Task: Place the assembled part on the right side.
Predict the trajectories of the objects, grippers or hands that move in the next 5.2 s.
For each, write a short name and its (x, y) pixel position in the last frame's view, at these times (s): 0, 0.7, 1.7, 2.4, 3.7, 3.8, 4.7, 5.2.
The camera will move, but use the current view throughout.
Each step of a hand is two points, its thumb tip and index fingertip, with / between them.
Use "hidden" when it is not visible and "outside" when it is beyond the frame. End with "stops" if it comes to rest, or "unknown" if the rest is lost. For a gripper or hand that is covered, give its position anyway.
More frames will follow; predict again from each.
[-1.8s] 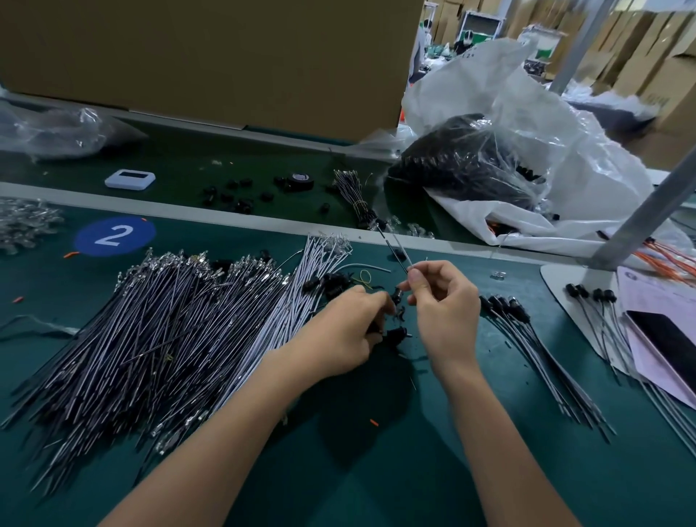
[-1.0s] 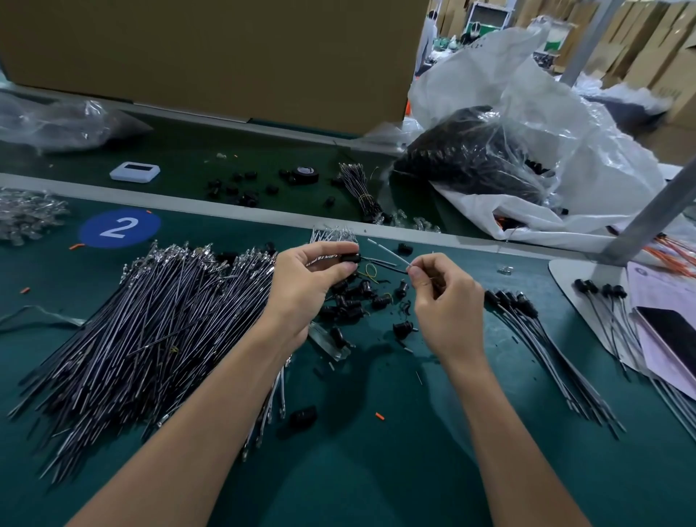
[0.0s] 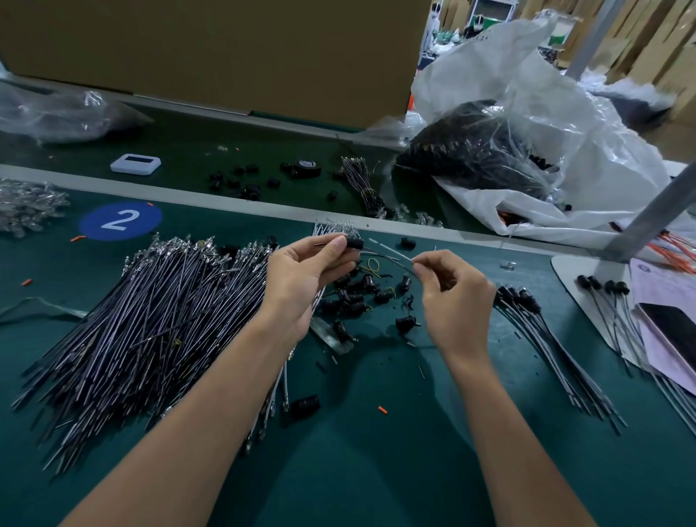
black plastic socket (first): (353, 243) (362, 249) (376, 274) (386, 273) (368, 276) (365, 271) (372, 266) (370, 267)
pair of thin gray and dark wires: (411, 266) (399, 269) (372, 272) (338, 246) (392, 339) (391, 337) (393, 325) (388, 329)
left hand: (344, 243)/(347, 238) (353, 247)/(355, 241) (368, 271)/(373, 267) (304, 230)/(309, 231) (372, 260)/(378, 253) (369, 255)/(374, 248) (374, 257)/(374, 251) (372, 258)/(369, 253)
right hand: (418, 264)/(411, 262) (403, 267)/(396, 270) (375, 283)/(378, 265) (389, 274)/(392, 272) (365, 283)/(368, 259) (364, 284)/(357, 277) (370, 278)/(361, 280) (365, 281)/(363, 278)

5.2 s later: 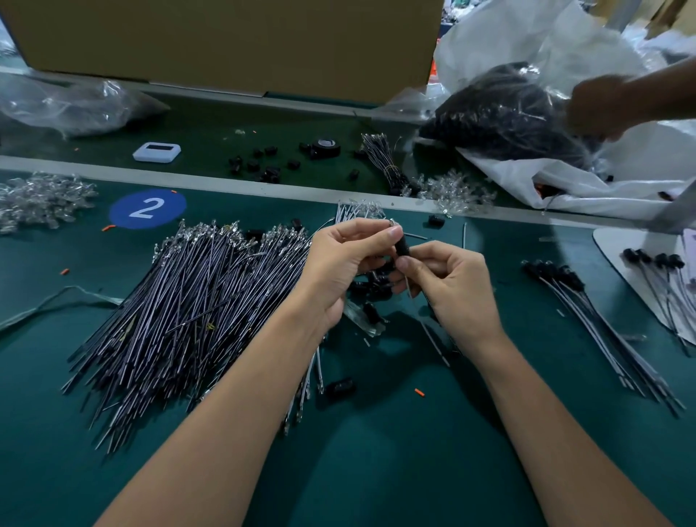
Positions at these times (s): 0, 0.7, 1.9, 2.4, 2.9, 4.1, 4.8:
black plastic socket (first): (401, 246) (401, 240) (403, 242) (403, 243) (403, 241) (406, 241) (422, 218)
pair of thin gray and dark wires: (422, 310) (421, 302) (428, 304) (425, 301) (424, 302) (427, 302) (432, 297)
left hand: (405, 236)/(400, 231) (396, 230)/(401, 229) (398, 231)/(401, 225) (398, 232)/(403, 223) (399, 232)/(403, 222) (405, 232)/(408, 220) (422, 239)/(431, 235)
right hand: (395, 261)/(394, 258) (402, 250)/(402, 263) (400, 257)/(408, 263) (403, 256)/(407, 263) (404, 252)/(404, 260) (405, 251)/(399, 252) (421, 241)/(414, 245)

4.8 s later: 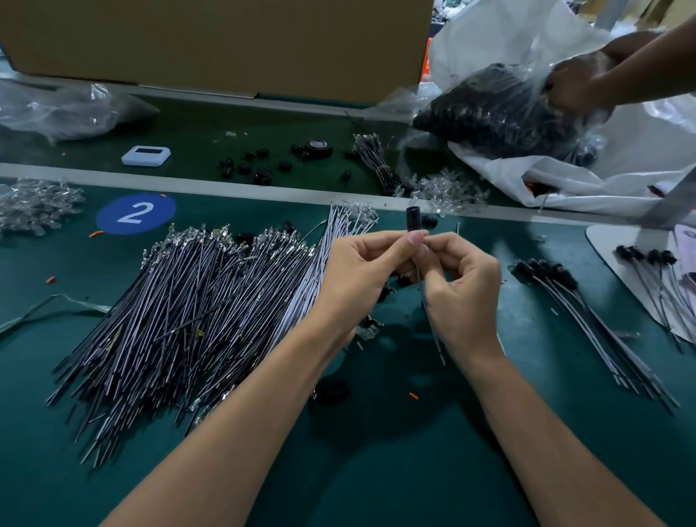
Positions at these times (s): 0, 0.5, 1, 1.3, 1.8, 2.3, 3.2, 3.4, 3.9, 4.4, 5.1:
black plastic socket (first): (413, 219) (398, 210) (354, 190) (342, 189) (353, 213) (390, 240) (405, 258) (408, 259) (412, 257) (408, 263) (408, 255)
pair of thin gray and dark wires: (425, 299) (403, 298) (390, 268) (307, 276) (314, 291) hidden hidden hidden hidden hidden hidden
long gray cable: (498, 337) (498, 337) (498, 337) (491, 325) (482, 309) (482, 302) hidden hidden hidden hidden hidden
left hand: (414, 240)/(423, 236) (406, 228)/(418, 230) (361, 191)/(381, 203) (345, 202)/(358, 202) (351, 219)/(365, 222) (384, 249)/(394, 241) (404, 267)/(412, 248) (404, 268)/(404, 253) (407, 267)/(410, 254) (401, 276)/(405, 266) (402, 263)/(408, 253)
right hand: (413, 242)/(406, 247) (396, 249)/(391, 254) (381, 253)/(374, 247) (398, 244)/(391, 266) (471, 289)/(467, 263) (460, 252)/(442, 247) (416, 254)/(415, 246) (418, 258)/(416, 257) (421, 253)/(419, 253) (414, 261)/(414, 259) (410, 255)/(408, 252)

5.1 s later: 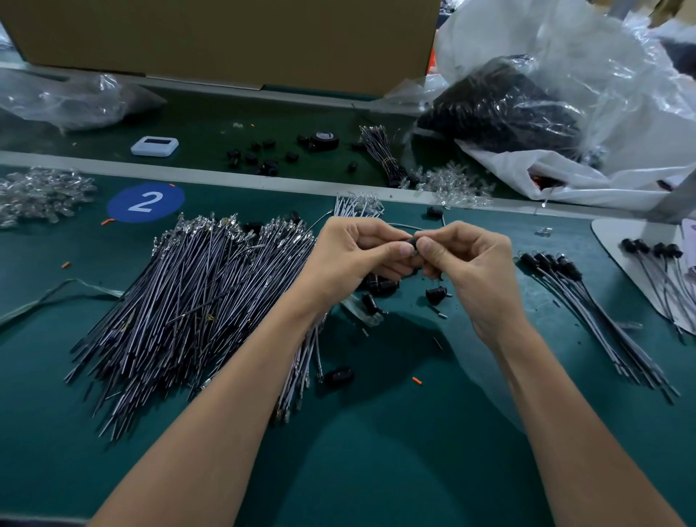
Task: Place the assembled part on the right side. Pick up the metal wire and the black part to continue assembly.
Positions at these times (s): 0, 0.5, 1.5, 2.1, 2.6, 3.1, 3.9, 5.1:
black plastic socket (first): (413, 244) (532, 193) (527, 269) stops
pair of thin gray and dark wires: hidden (472, 269) (581, 324) stops
light gray wire with metal terminal: hidden hidden hidden hidden hidden (350, 271) (364, 252) (395, 243)
light gray wire with crimped tip: hidden hidden hidden (340, 296) (337, 315) stops
left hand: (407, 252)/(413, 242) (356, 189)/(374, 194) (288, 168)/(333, 188) (272, 168)/(319, 185) (335, 199)/(341, 203) (356, 231)/(354, 229) (339, 197)/(353, 199) (280, 254)/(280, 253)
right hand: (415, 243)/(413, 241) (542, 178)/(517, 186) (369, 304)/(325, 305) (357, 294)/(337, 295) (383, 287)/(354, 271) (337, 288)/(350, 293) (369, 268)/(375, 277) (390, 241)/(389, 247)

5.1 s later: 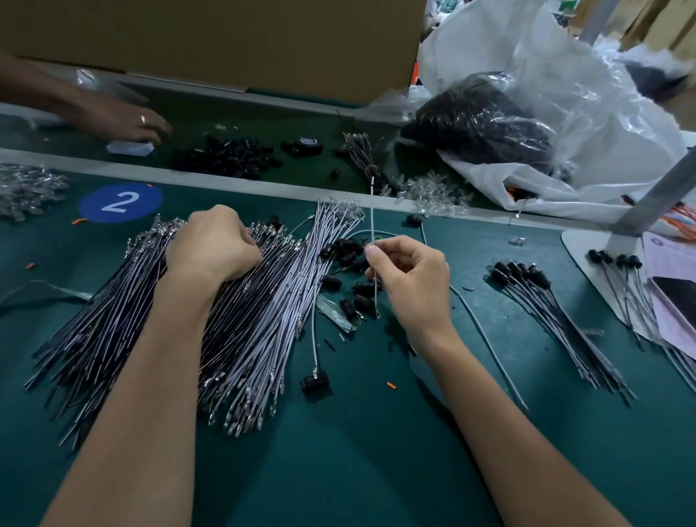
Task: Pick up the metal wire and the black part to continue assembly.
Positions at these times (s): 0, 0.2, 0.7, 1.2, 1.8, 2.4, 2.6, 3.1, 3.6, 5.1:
light gray wire with metal terminal: (373, 250) (372, 249) (371, 246) (394, 236) (367, 241) (400, 204) (452, 207) (442, 205) (374, 237) (406, 239)
dark wire with metal terminal: hidden hidden (271, 251) (387, 238) (363, 243) (377, 234) (401, 217) (430, 234) (369, 234) (400, 239)
left hand: (259, 258)/(259, 257) (273, 262)/(266, 263) (277, 230)/(284, 239) (389, 262)/(386, 267) (348, 204)/(357, 197) (330, 207)/(334, 206) (339, 215)/(348, 212) (400, 248)/(388, 247) (357, 203)/(361, 203) (329, 232)/(334, 218)
right hand: (368, 248)/(367, 254) (368, 249)/(365, 255) (366, 249)/(364, 254) (389, 238)/(383, 242) (366, 250)/(363, 254) (390, 230)/(380, 227) (432, 218)/(430, 215) (431, 219)/(421, 216) (376, 240)/(370, 241) (396, 240)/(399, 238)

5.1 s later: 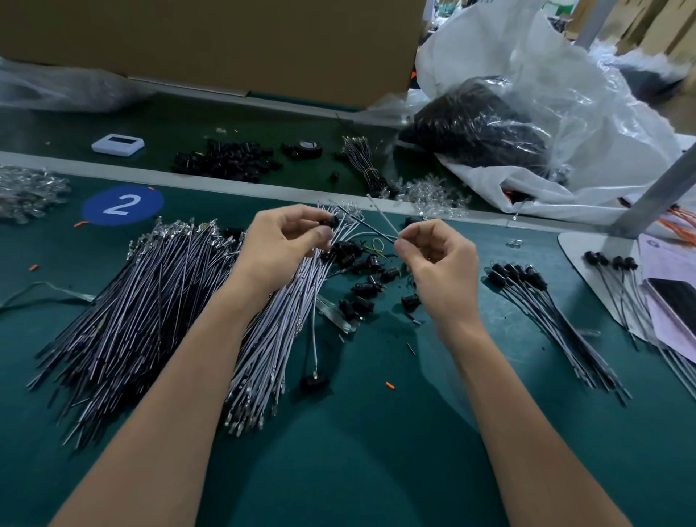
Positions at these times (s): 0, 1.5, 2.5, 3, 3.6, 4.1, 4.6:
light gray wire with metal terminal: (405, 241) (406, 248) (399, 260) (395, 242) (423, 242) (426, 243) (401, 247)
dark wire with metal terminal: (398, 241) (397, 253) (388, 259) (392, 244) (415, 243) (421, 243) (398, 248)
black plastic socket (second): (329, 223) (329, 225) (357, 250) (366, 238) (354, 225) (355, 226) (371, 243)
left hand: (328, 234)/(334, 220) (331, 235)/(334, 215) (362, 258)/(366, 247) (359, 239)/(366, 233) (349, 229)/(351, 224) (350, 231)/(352, 225) (365, 247)/(368, 239)
right hand: (395, 241)/(398, 239) (395, 248)/(397, 245) (377, 256)/(380, 251) (386, 240)/(391, 238) (409, 238)/(407, 235) (410, 240)/(406, 235) (388, 246)/(385, 243)

